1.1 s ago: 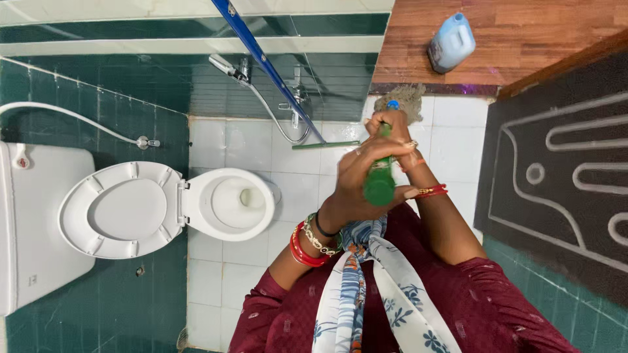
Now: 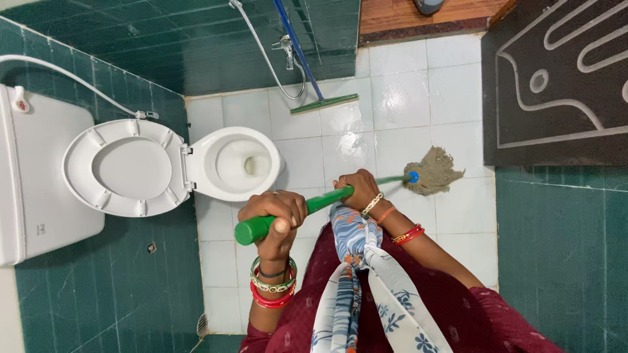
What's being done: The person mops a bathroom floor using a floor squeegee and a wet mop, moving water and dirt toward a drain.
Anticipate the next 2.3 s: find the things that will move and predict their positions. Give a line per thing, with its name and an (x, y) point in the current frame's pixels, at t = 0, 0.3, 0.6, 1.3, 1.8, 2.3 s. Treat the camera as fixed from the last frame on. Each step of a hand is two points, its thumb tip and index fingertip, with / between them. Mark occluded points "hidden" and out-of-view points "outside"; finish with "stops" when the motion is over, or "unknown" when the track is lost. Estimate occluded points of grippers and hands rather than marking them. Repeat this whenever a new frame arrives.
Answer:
green-handled string mop: (358, 187) (382, 164) (404, 98) outside outside outside
left hand: (283, 219)/(290, 223) (369, 243)/(352, 236) (410, 163)/(399, 105) outside (308, 12)/(305, 5) (254, 23)/(246, 20)
right hand: (334, 185)/(347, 194) (363, 149)/(374, 160) (386, 72)/(397, 88) outside outside outside

